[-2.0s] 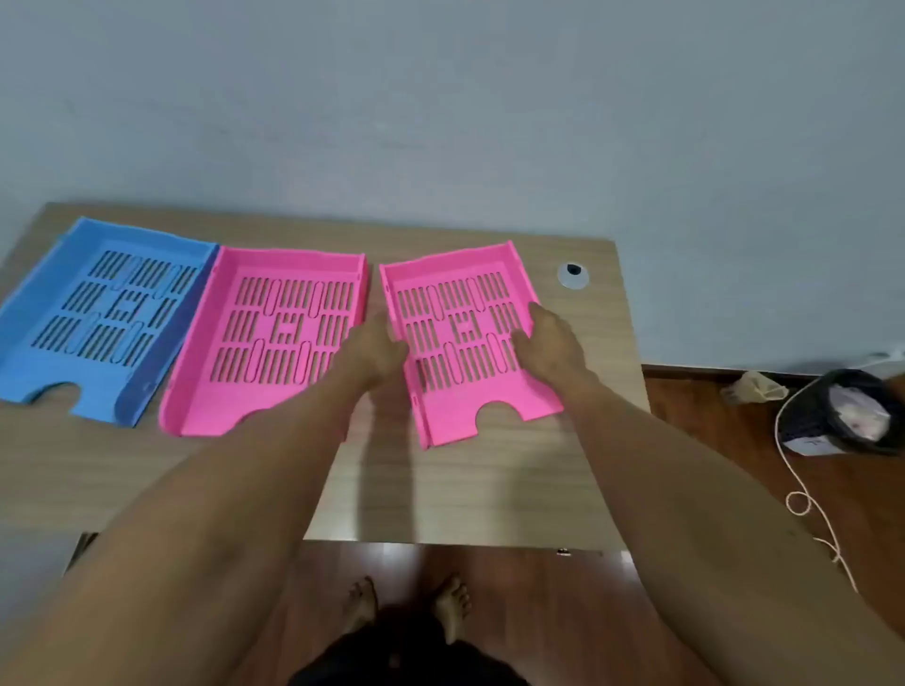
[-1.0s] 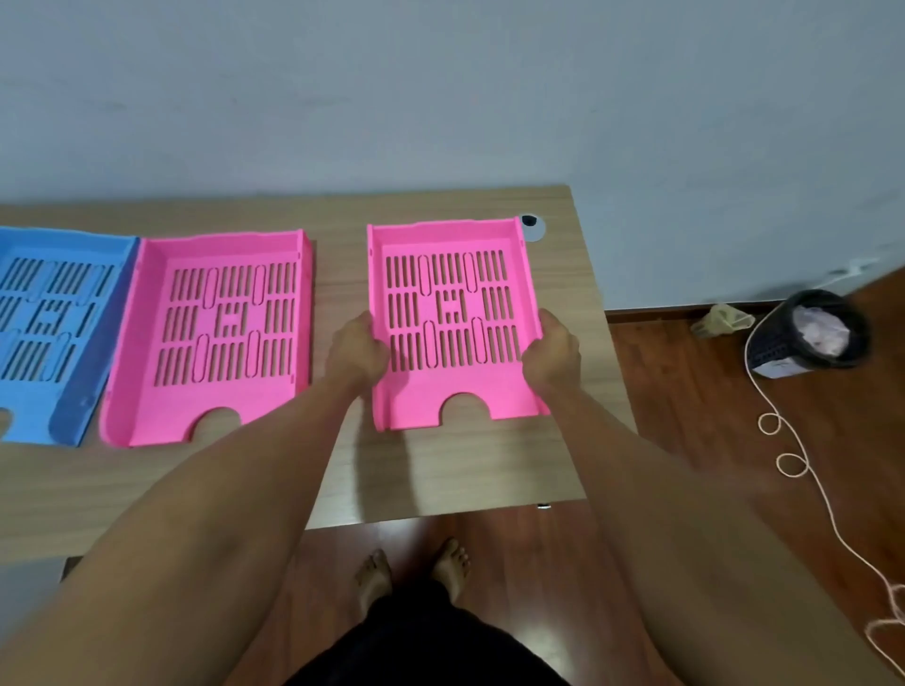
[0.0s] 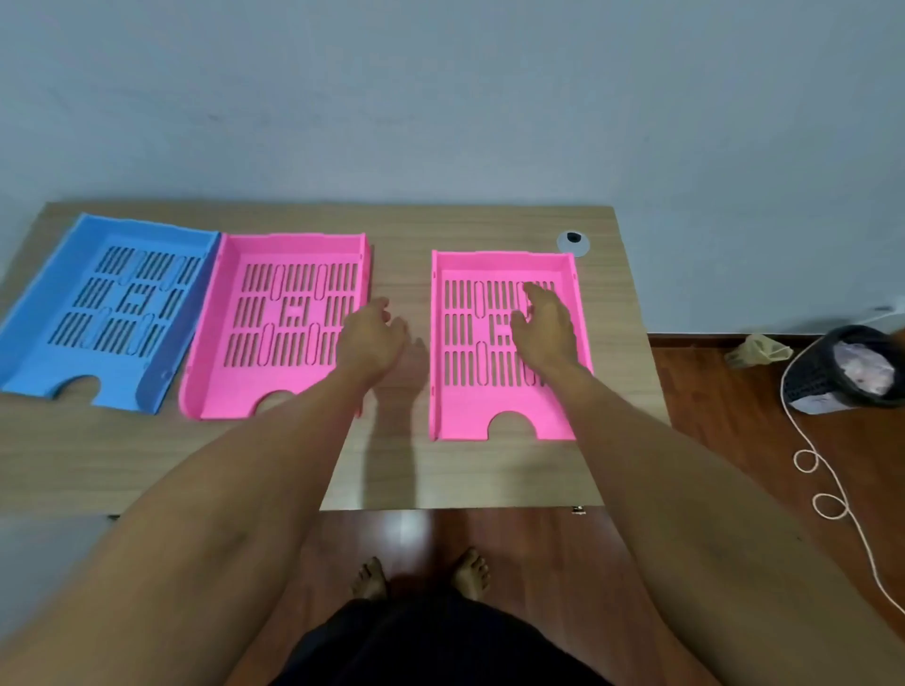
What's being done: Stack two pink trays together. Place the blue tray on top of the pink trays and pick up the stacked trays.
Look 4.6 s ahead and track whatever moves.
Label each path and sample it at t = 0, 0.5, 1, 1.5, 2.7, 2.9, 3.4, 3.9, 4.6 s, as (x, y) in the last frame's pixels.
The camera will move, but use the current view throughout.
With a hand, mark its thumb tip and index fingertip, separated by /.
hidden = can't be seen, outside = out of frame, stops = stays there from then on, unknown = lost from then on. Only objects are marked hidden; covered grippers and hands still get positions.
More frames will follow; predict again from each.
pink plastic letter tray: (286, 321) (286, 321) (294, 322) (329, 295) (506, 322) (506, 321) (504, 321) (503, 320) (545, 317)
left hand: (397, 320)/(384, 306) (213, 350)/(216, 334) (194, 385)/(201, 365) (218, 359)/(222, 341) (439, 388)/(432, 370) (439, 380)/(434, 369) (434, 381)/(432, 369) (427, 361)/(415, 359) (162, 342)/(162, 329)
right hand: (518, 315)/(528, 285) (349, 342)/(370, 308) (356, 376)/(358, 365) (400, 370)/(410, 333) (605, 375)/(595, 360) (609, 372)/(592, 373) (601, 378)/(584, 398) (614, 347)/(603, 361) (310, 340)/(315, 325)

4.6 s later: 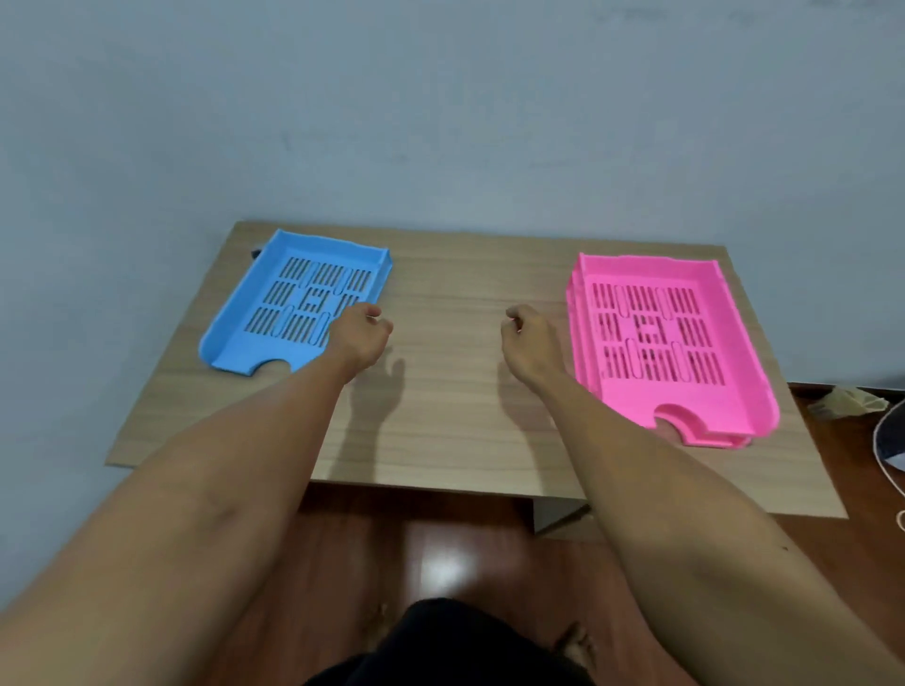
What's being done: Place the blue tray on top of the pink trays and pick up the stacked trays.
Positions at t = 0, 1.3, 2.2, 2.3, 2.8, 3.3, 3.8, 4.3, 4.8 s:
pink plastic letter tray: (581, 339) (581, 339) (581, 339) (581, 339) (581, 339) (581, 339) (581, 339) (581, 339) (619, 434)
pink plastic letter tray: (658, 341) (658, 341) (658, 341) (658, 341) (658, 341) (658, 341) (658, 341) (658, 341) (629, 402)
blue plastic letter tray: (303, 304) (319, 321) (526, 273) (558, 277) (661, 305) (661, 315) (660, 315) (660, 314) (649, 314)
left hand: (388, 322)/(378, 314) (222, 362)/(241, 353) (453, 327)/(466, 326) (502, 329)/(504, 333) (618, 346)/(619, 347) (624, 351)/(620, 352) (629, 345)/(632, 358) (629, 337)/(627, 352) (626, 335)/(620, 349)
right hand: (511, 328)/(507, 318) (375, 357)/(369, 345) (648, 339)/(631, 320) (690, 342)/(669, 322) (818, 370)/(792, 359) (805, 372)/(787, 363) (800, 368)/(775, 373) (802, 353)/(770, 374) (780, 346)/(741, 355)

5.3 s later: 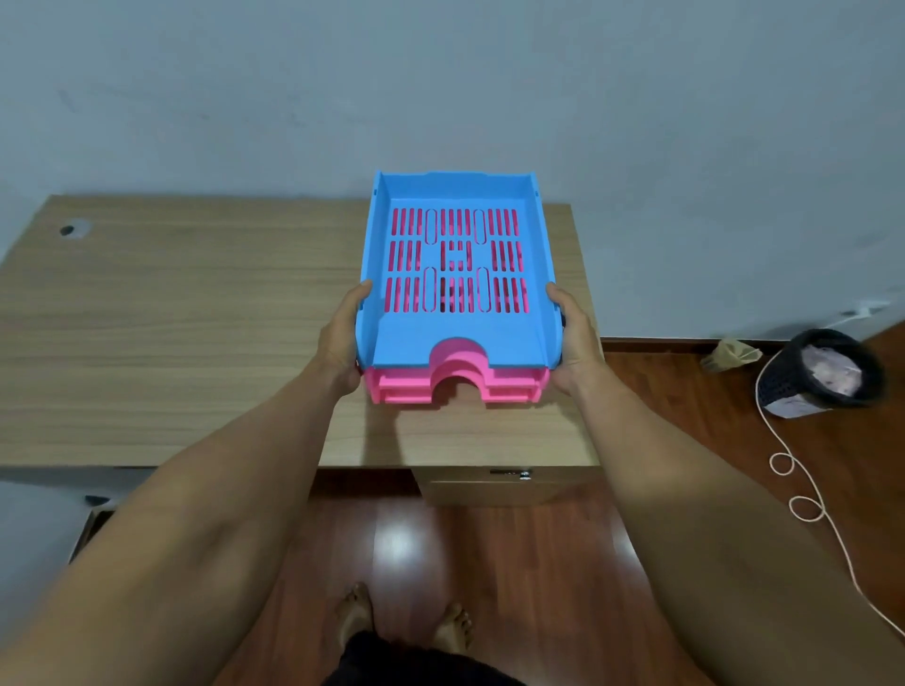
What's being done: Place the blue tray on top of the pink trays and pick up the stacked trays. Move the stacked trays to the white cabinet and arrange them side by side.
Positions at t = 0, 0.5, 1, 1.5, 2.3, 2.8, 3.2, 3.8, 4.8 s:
pink plastic letter tray: (412, 396) (378, 396) (192, 526) outside hidden hidden hidden hidden hidden
pink plastic letter tray: (457, 358) (430, 342) (245, 434) outside hidden hidden hidden hidden hidden
blue plastic letter tray: (457, 265) (416, 236) (160, 321) outside hidden hidden hidden hidden hidden
left hand: (375, 285)/(396, 299) (317, 268)/(352, 278) (1, 411)/(99, 386) outside unknown
right hand: (537, 289)/(517, 300) (517, 260)/(500, 273) (301, 330)/(318, 330) outside unknown

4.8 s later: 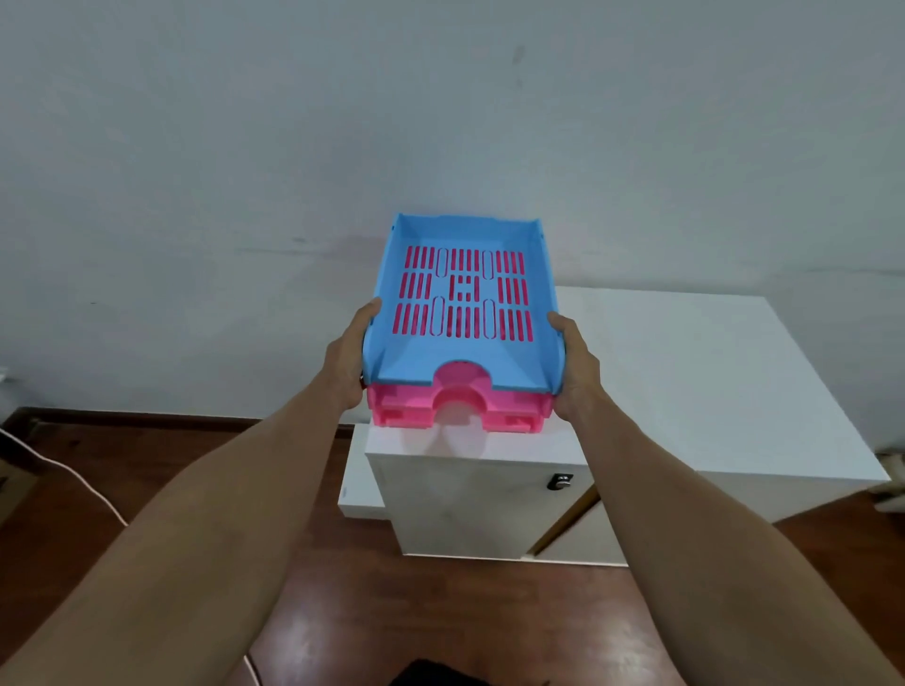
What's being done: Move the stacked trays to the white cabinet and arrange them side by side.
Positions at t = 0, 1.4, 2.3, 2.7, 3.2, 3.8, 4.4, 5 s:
pink plastic letter tray: (412, 419) (582, 435) stops
pink plastic letter tray: (461, 382) (473, 328) stops
blue plastic letter tray: (464, 297) (465, 282) (561, 271) (653, 303) (652, 360) (618, 361) (612, 335) (610, 334)
left hand: (387, 306)/(400, 319) (394, 309)/(397, 306) (479, 326)/(494, 297) (594, 366)/(598, 329) (605, 432)/(600, 383) (567, 437)/(554, 420) (563, 390)/(541, 426) (552, 404)/(533, 422)
right hand: (542, 320)/(532, 332) (545, 312)/(551, 315) (689, 342)/(667, 333) (805, 377)/(778, 366) (789, 431)/(796, 427) (732, 432)/(731, 426) (710, 398)/(722, 392) (682, 370)/(681, 351)

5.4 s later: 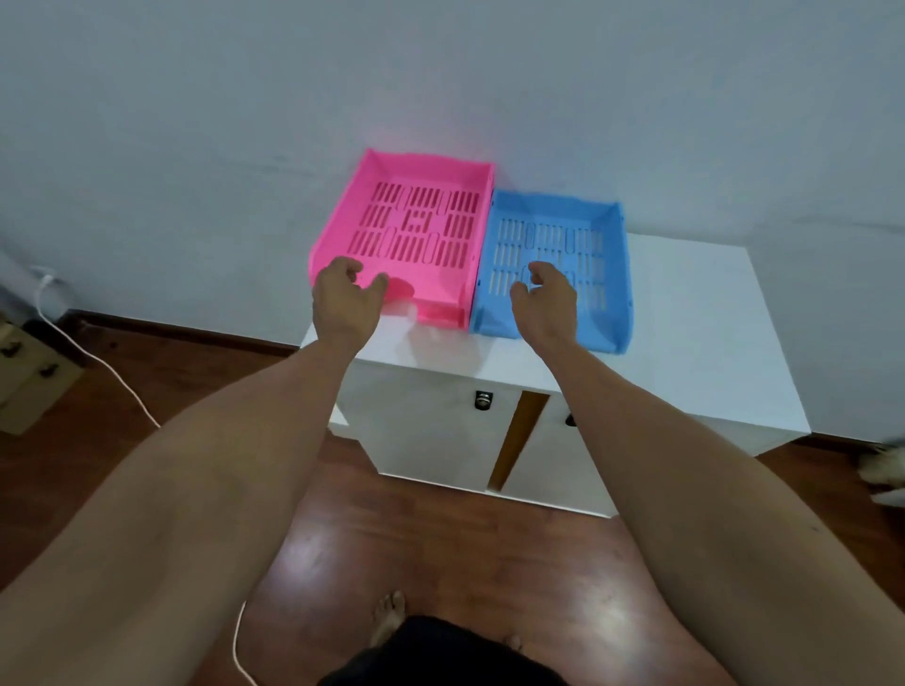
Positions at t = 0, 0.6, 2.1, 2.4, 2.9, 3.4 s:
pink plastic letter tray: (410, 231) (409, 229) (687, 229) (728, 251) (713, 287) (700, 293)
left hand: (385, 276)/(362, 272) (312, 266)/(318, 261) (602, 289)/(623, 275) (653, 308)/(671, 292) (655, 332)/(628, 297) (636, 339)/(608, 302)
right hand: (519, 283)/(531, 263) (466, 282)/(467, 272) (832, 318)/(800, 307) (875, 343)/(842, 326) (853, 367)/(819, 352) (831, 374)/(817, 365)

